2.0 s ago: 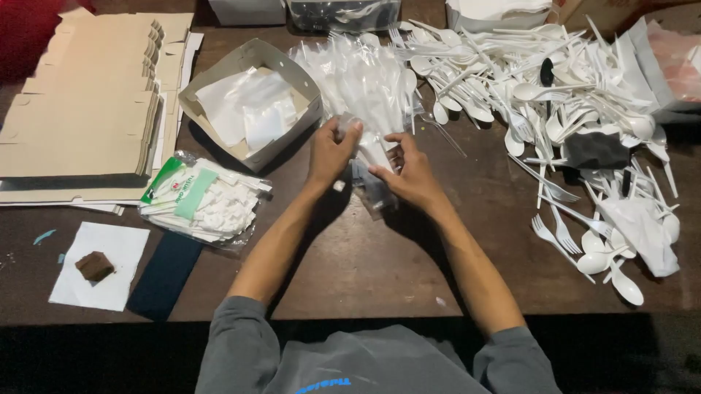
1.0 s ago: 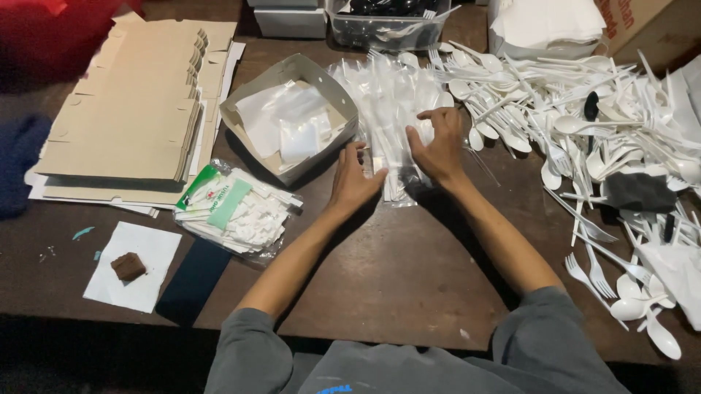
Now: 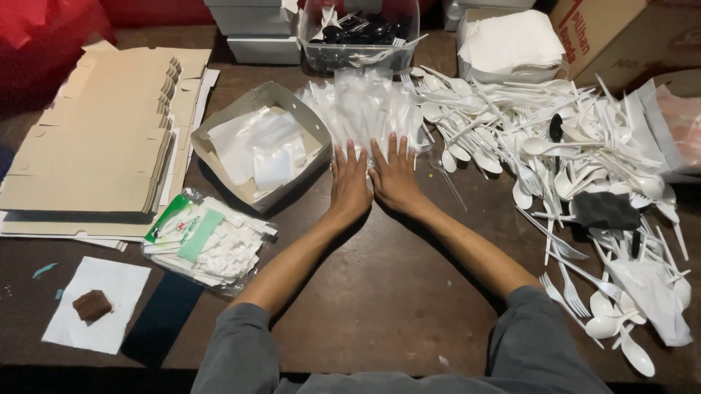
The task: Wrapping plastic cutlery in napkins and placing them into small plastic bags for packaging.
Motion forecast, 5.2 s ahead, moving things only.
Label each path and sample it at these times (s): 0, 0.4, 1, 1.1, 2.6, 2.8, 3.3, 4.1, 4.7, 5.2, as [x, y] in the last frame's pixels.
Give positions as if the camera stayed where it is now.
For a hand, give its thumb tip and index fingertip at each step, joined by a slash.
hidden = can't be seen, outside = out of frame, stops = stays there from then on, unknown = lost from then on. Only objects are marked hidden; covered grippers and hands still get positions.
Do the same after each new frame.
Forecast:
bagged cutlery packets: [368, 137] [376, 155] stops
cardboard tray of white napkins: [510, 46] [510, 46] [510, 46] [510, 46] [508, 44] [500, 60] [475, 96] [425, 144] [427, 133] [418, 125]
white plastic spoon: hidden hidden hidden hidden [581, 47] [578, 66] [564, 122] [531, 174] [622, 144] hidden
left hand: [362, 185]/[363, 151] [402, 172]/[410, 157] [454, 150]/[456, 124] [450, 152]/[448, 124] [458, 140]/[447, 120] [462, 131]/[454, 113] [471, 101]/[417, 111] [410, 183]/[376, 151] [402, 175]/[376, 139] [371, 161]/[351, 131]
right hand: [369, 172]/[372, 141] [401, 169]/[402, 142] [479, 111]/[486, 97] [489, 94]/[496, 80] [521, 63]/[532, 58] [520, 81]/[530, 76] [512, 159]/[518, 156] [481, 210]/[489, 195] [601, 168]/[596, 160] [566, 143]/[584, 131]

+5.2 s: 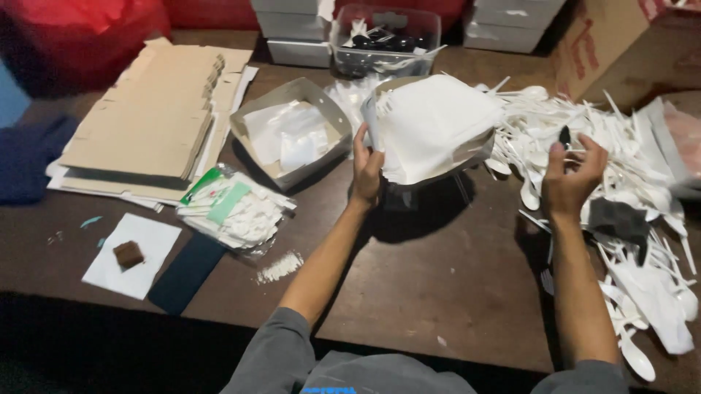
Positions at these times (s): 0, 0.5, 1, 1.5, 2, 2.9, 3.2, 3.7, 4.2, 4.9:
cardboard tray of white napkins: [429, 130] [287, 111] [161, 134] [161, 152] [175, 168] stops
white plastic fork: [562, 231] [562, 231] [562, 231] [562, 231] [562, 231] [562, 231] [562, 231] [595, 246] [477, 219] [397, 239]
white plastic fork: hidden hidden hidden hidden hidden hidden [589, 269] [594, 271] [574, 255] [454, 208]
left hand: [381, 150]/[367, 125] [224, 140]/[199, 110] [90, 164]/[81, 152] [100, 176]/[95, 174] [53, 192]/[55, 186] [474, 219]/[476, 214] [546, 250]/[555, 242] [555, 253]/[569, 246] [464, 203]/[468, 185] [391, 217]/[383, 215]
right hand: [560, 146]/[577, 136] [319, 146]/[340, 104] [206, 174]/[211, 124] [204, 188]/[218, 148] [267, 152]/[270, 132] [548, 225]/[554, 224] [587, 274]/[592, 267] [592, 285]/[597, 278] [578, 268]/[586, 268] [442, 205]/[450, 207]

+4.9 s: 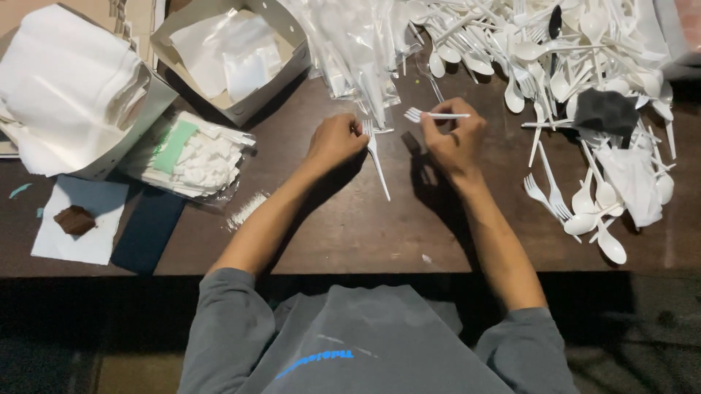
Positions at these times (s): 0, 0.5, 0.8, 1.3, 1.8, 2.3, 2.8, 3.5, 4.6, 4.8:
white plastic fork: [377, 160] [377, 159] [378, 165] [388, 157] [398, 160] [398, 160] [398, 160] [398, 160] hidden hidden
white plastic fork: [437, 115] [377, 156] [378, 163] [387, 156] [398, 159] [398, 159] [398, 159] [398, 159] hidden hidden
white plastic spoon: [537, 131] [537, 131] [537, 131] [537, 131] [537, 131] [541, 133] [564, 140] [426, 121] [377, 156] [377, 156]
left hand: [368, 138]/[360, 137] [349, 123]/[353, 116] [362, 131]/[361, 121] [365, 128]/[361, 123] [367, 112]/[362, 112] [501, 161]/[490, 158] [502, 148]/[500, 147] [413, 100]/[408, 94] [365, 132]/[363, 123] [368, 133]/[364, 123]
right hand: [424, 116]/[432, 116] [365, 150]/[382, 157] [360, 167]/[380, 154] [381, 175]/[385, 173] [461, 142]/[461, 144] [534, 160]/[539, 159] [578, 165]/[572, 163] [454, 162]/[450, 158] [388, 183]/[392, 185] [386, 183]/[391, 182]

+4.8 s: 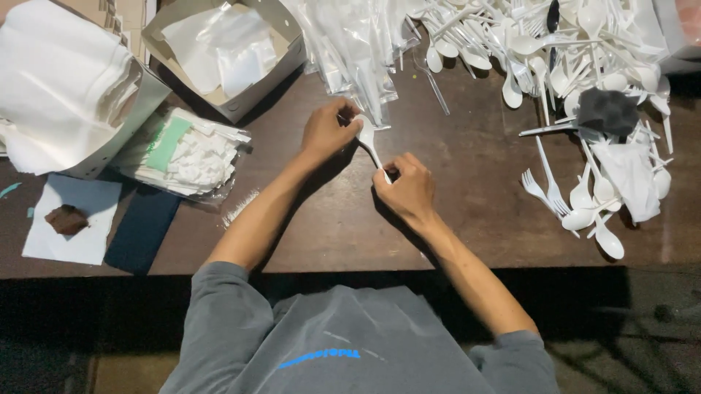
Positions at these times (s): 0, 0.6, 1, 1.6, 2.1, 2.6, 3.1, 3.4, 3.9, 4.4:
white paper napkin: hidden hidden hidden [32, 84] [2, 89] outside [12, 105] outside [90, 28] [335, 65]
left hand: [361, 123]/[358, 113] [264, 58]/[266, 63] [61, 73]/[50, 70] [11, 113]/[22, 122] [13, 105]/[7, 109] [17, 115]/[12, 117] outside outside outside [298, 66]/[291, 46]
right hand: [380, 173]/[386, 173] [340, 108]/[344, 117] [201, 99]/[213, 100] [84, 125]/[97, 109] [41, 132]/[46, 115] [38, 136]/[50, 120] [51, 125]/[62, 93] outside outside [361, 65]/[368, 32]

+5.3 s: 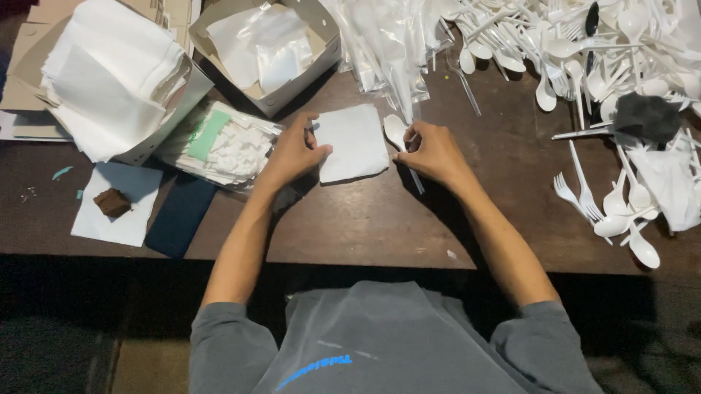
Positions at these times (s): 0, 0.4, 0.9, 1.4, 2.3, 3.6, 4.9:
white plastic spoon: [404, 150] [401, 144] [438, 128] [533, 111] [428, 151] [426, 165] [433, 158]
white paper napkin: [350, 142] [351, 142] [376, 139] [494, 117] [440, 169] [440, 169] [433, 174]
left hand: [328, 151]/[317, 120] [325, 144]/[312, 120] [355, 135]/[354, 104] [458, 118]/[463, 102] [402, 156]/[405, 140] [421, 144]/[420, 140] [425, 145]/[420, 136]
right hand: [398, 157]/[406, 143] [403, 153]/[403, 146] [439, 138]/[440, 132] [536, 121]/[539, 117] [435, 162]/[436, 153] [436, 169]/[441, 167] [437, 166]/[438, 150]

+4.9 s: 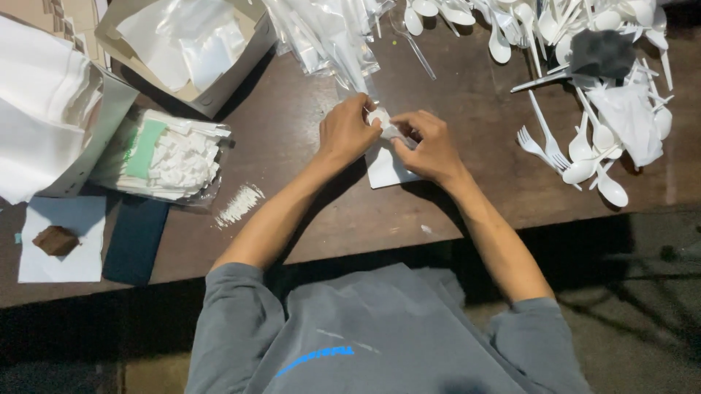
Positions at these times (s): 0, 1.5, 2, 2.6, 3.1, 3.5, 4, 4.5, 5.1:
white paper napkin: [389, 151] [395, 157] [396, 157] [399, 148] [399, 136] [403, 132] [402, 125] [409, 127] [409, 127]
left hand: [377, 121]/[372, 112] [390, 143]/[401, 127] [386, 143]/[395, 127] [384, 134]/[393, 124] [398, 134]/[399, 111] [401, 124]/[406, 111] [395, 128]/[398, 106] [400, 130]/[400, 117] [407, 131]/[400, 111]
right hand: [394, 141]/[391, 124] [401, 146]/[402, 133] [401, 146]/[406, 139] [402, 141]/[407, 136] [405, 129]/[403, 119] [408, 129]/[405, 115] [411, 120]/[408, 112] [419, 131]/[415, 123] [414, 132]/[418, 116]

